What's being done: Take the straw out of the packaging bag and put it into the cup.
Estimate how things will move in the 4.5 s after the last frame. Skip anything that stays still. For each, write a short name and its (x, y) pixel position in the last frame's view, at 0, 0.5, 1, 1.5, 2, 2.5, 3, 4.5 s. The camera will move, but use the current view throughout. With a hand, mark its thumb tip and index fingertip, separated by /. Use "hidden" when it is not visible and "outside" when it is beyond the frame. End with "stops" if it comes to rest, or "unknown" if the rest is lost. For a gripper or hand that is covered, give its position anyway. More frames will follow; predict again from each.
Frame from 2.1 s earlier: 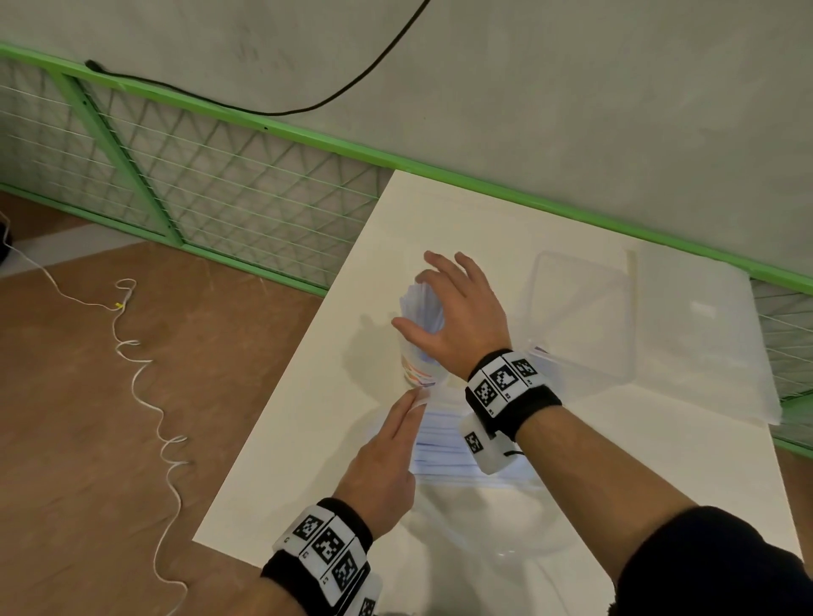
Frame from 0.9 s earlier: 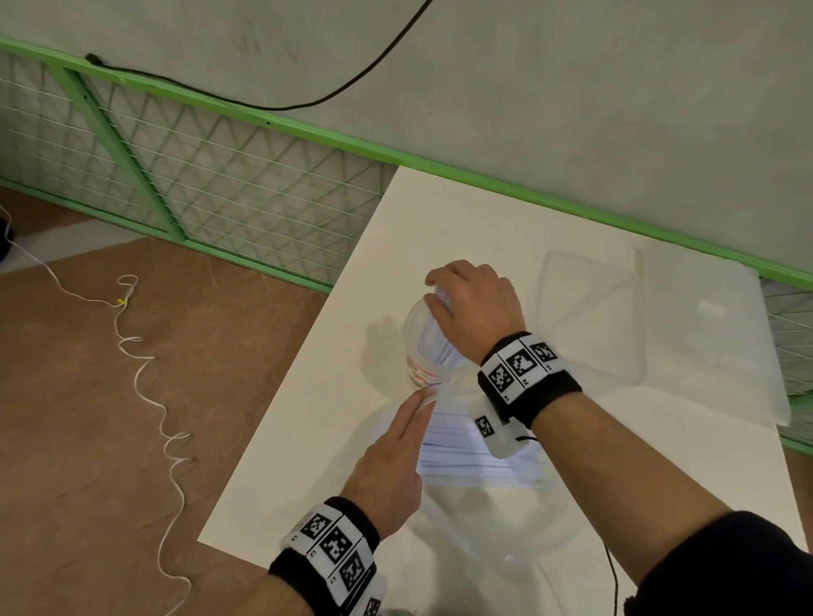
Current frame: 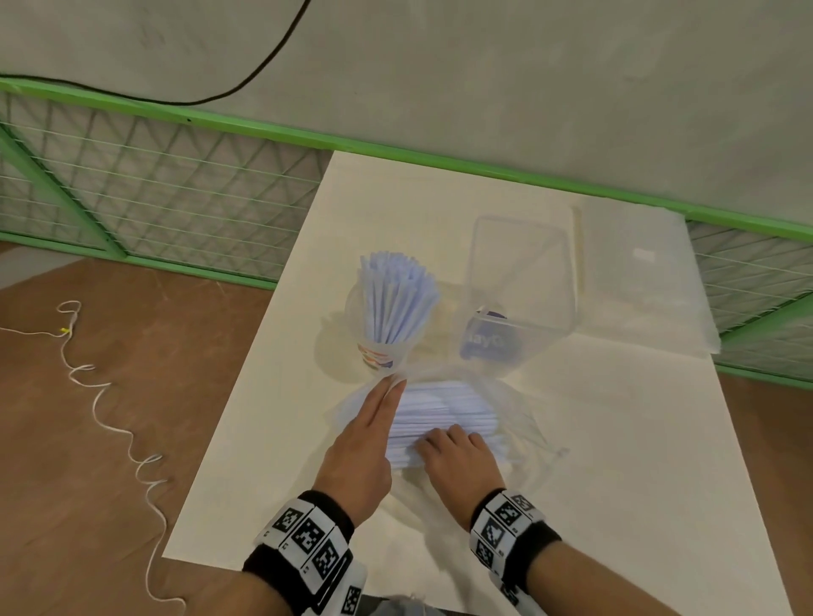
bunch of pale blue wrapped straws: hidden (446, 454) (447, 458) (455, 463) (488, 441) (478, 447) (477, 448) hidden
right hand: (448, 494)/(433, 466) (440, 486)/(426, 464) (435, 456)/(423, 441) (424, 468)/(427, 443) (447, 438)/(457, 453) (445, 451)/(457, 446) (453, 451)/(470, 470) (411, 395)/(390, 394)

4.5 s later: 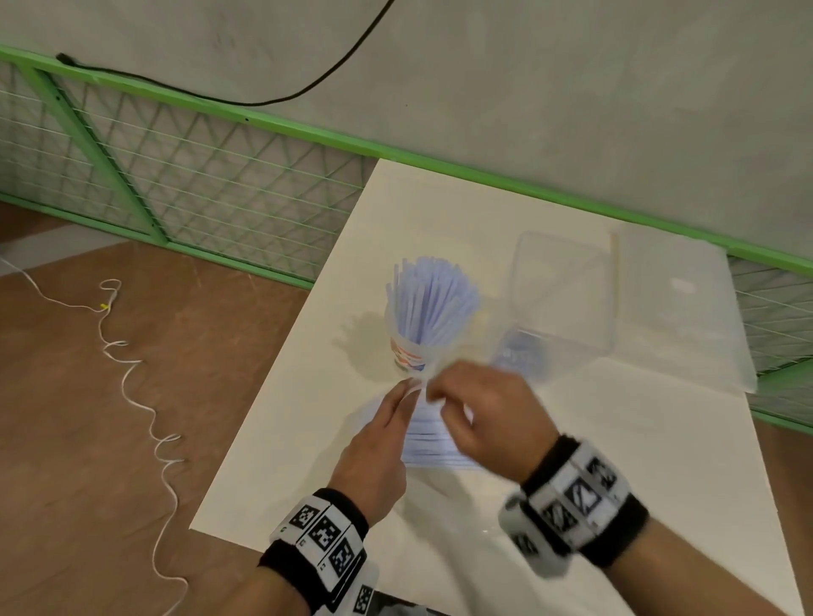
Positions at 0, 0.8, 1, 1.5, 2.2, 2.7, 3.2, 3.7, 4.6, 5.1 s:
bunch of pale blue wrapped straws: hidden hidden (473, 466) (474, 470) (475, 469) (482, 453) (513, 445) (508, 448) (448, 273) hidden
left hand: (387, 458)/(419, 381) (402, 463)/(436, 388) (401, 462)/(437, 388) (399, 463)/(436, 388) (399, 459)/(434, 385) (390, 450)/(425, 377) stops
right hand: (450, 396)/(428, 393) (470, 494)/(458, 471) (466, 491)/(454, 472) (463, 465)/(450, 452) (458, 460)/(441, 442) (467, 449)/(471, 446) (473, 444)/(483, 445) (484, 448)/(508, 468) (417, 272)/(440, 218) (401, 314)/(425, 247)

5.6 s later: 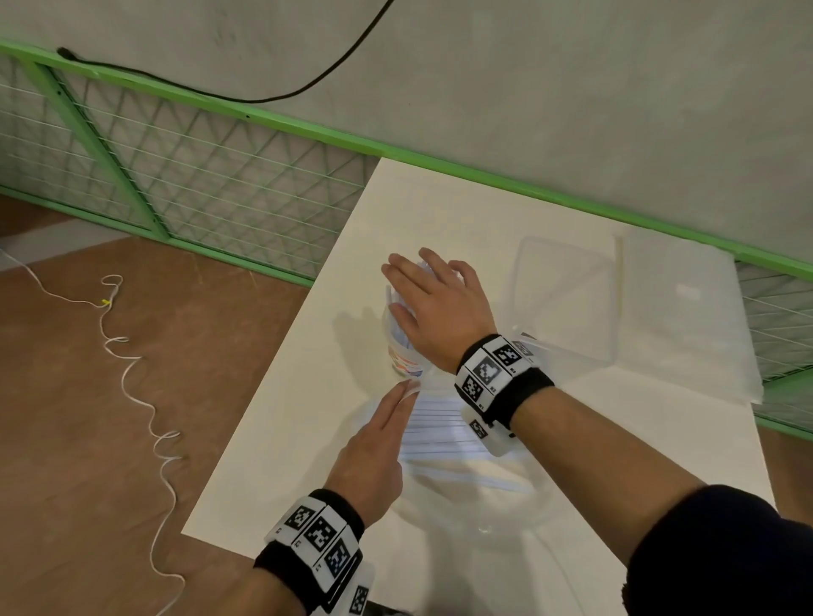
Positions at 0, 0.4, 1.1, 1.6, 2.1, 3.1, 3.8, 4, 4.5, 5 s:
bunch of pale blue wrapped straws: hidden hidden hidden (476, 465) (477, 471) (480, 473) (526, 453) (509, 468) (513, 431) (457, 284)
left hand: (382, 459)/(415, 384) (389, 458)/(423, 383) (406, 465)/(437, 387) (403, 466)/(437, 389) (403, 465)/(439, 390) (404, 465)/(438, 389) (393, 460)/(430, 387) (392, 463)/(431, 389) (390, 465)/(424, 389) (381, 467)/(416, 389)
right hand: (396, 304)/(390, 271) (448, 427)/(427, 431) (459, 503)/(450, 463) (459, 491)/(452, 471) (458, 467)/(453, 460) (452, 476)/(459, 463) (487, 435)/(500, 465) (467, 459)/(481, 469) (487, 426)/(493, 437) (432, 280)/(438, 278)

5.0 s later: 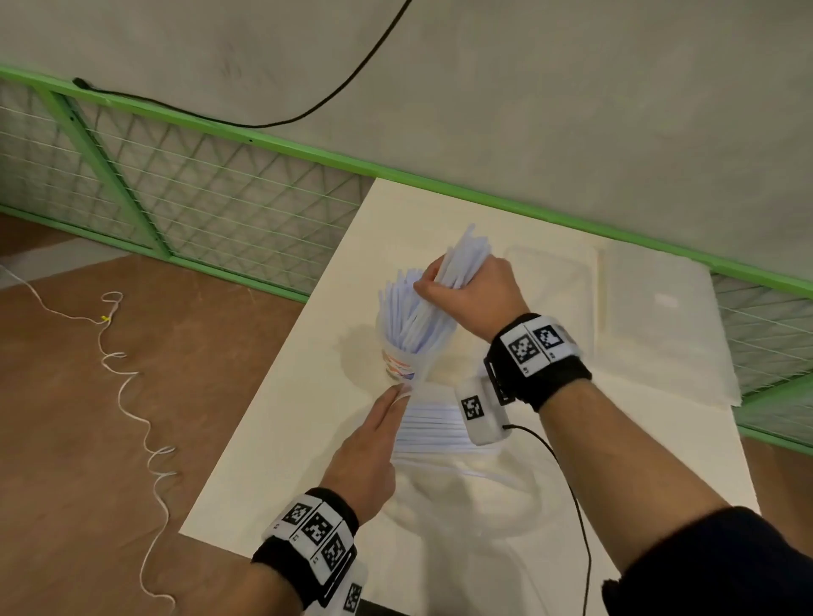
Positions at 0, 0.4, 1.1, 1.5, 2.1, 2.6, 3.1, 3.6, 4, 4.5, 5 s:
bunch of pale blue wrapped straws: (445, 287) (427, 313) hidden hidden hidden hidden hidden hidden hidden hidden hidden
left hand: (375, 463)/(408, 389) (370, 464)/(405, 390) (372, 461)/(408, 389) (371, 458)/(403, 385) (372, 457)/(404, 383) (372, 455)/(406, 384) (376, 464)/(405, 389) (366, 480)/(399, 400) (363, 482)/(399, 400) (365, 479)/(399, 397) (364, 467)/(396, 392)
right hand: (422, 283)/(428, 281) (424, 288)/(454, 242) (374, 315)/(371, 269) (382, 293)/(372, 277) (386, 295)/(381, 275) (388, 292)/(380, 262) (450, 497)/(431, 463) (438, 493)/(428, 460) (430, 456)/(422, 438) (426, 462)/(423, 450) (440, 454)/(448, 447)

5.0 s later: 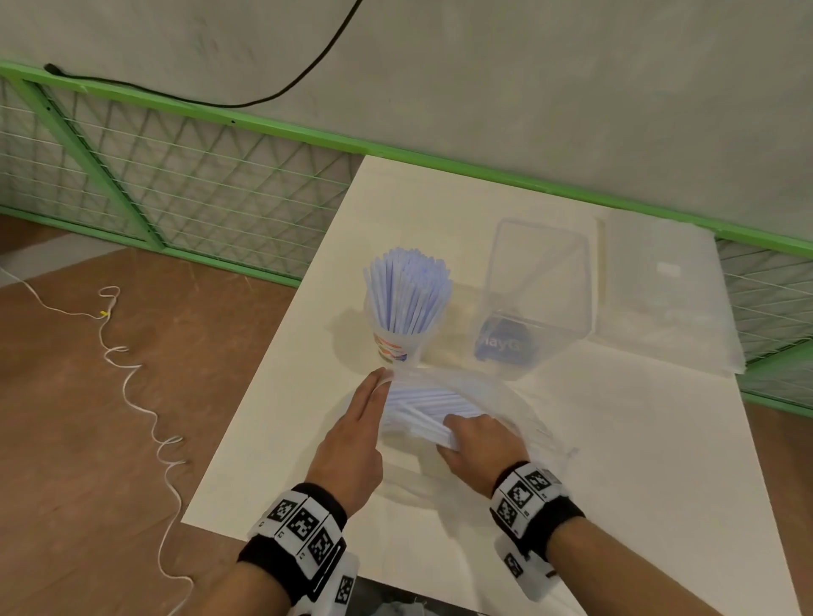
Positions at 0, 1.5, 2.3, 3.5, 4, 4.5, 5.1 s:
bunch of pale blue wrapped straws: (447, 432) (418, 256) hidden hidden hidden hidden hidden
bunch of pale blue wrapped straws: hidden hidden hidden (450, 440) (452, 439) (487, 411) (480, 433)
left hand: (360, 451)/(389, 375) (360, 449)/(390, 371) (365, 446)/(389, 369) (379, 459)/(414, 380) (376, 455)/(411, 376) (369, 445)/(399, 367) (370, 449)/(400, 371)
right hand: (437, 435)/(445, 427) (390, 270)/(399, 247) (406, 321)/(388, 306) (440, 466)/(437, 456) (432, 448)/(436, 426) (451, 421)/(465, 436) (450, 430)/(468, 432)

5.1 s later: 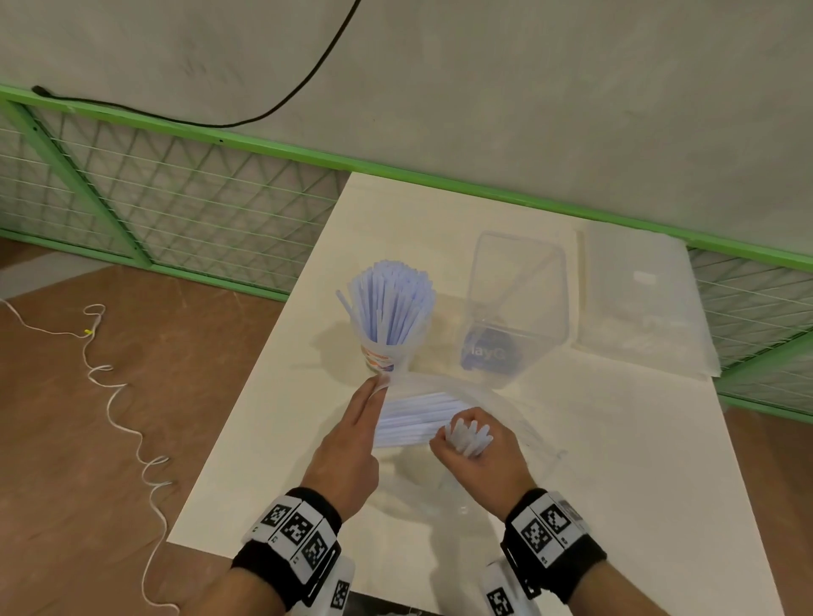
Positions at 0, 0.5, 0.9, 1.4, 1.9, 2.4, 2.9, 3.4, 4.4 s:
bunch of pale blue wrapped straws: (466, 441) (445, 273) (402, 267) hidden hidden hidden hidden hidden hidden
left hand: (359, 460)/(387, 381) (357, 460)/(385, 383) (355, 460)/(384, 382) (357, 457)/(385, 379) (354, 455)/(384, 378) (356, 450)/(384, 376) (376, 454)/(405, 375) (384, 454)/(412, 375) (390, 452)/(419, 376)
right hand: (437, 438)/(455, 440) (424, 267)/(425, 275) (377, 269)/(381, 271) (364, 310)/(374, 254) (346, 311)/(350, 245) (362, 287)/(349, 268) (438, 467)/(416, 439) (436, 479)/(427, 454) (428, 456)/(428, 446)

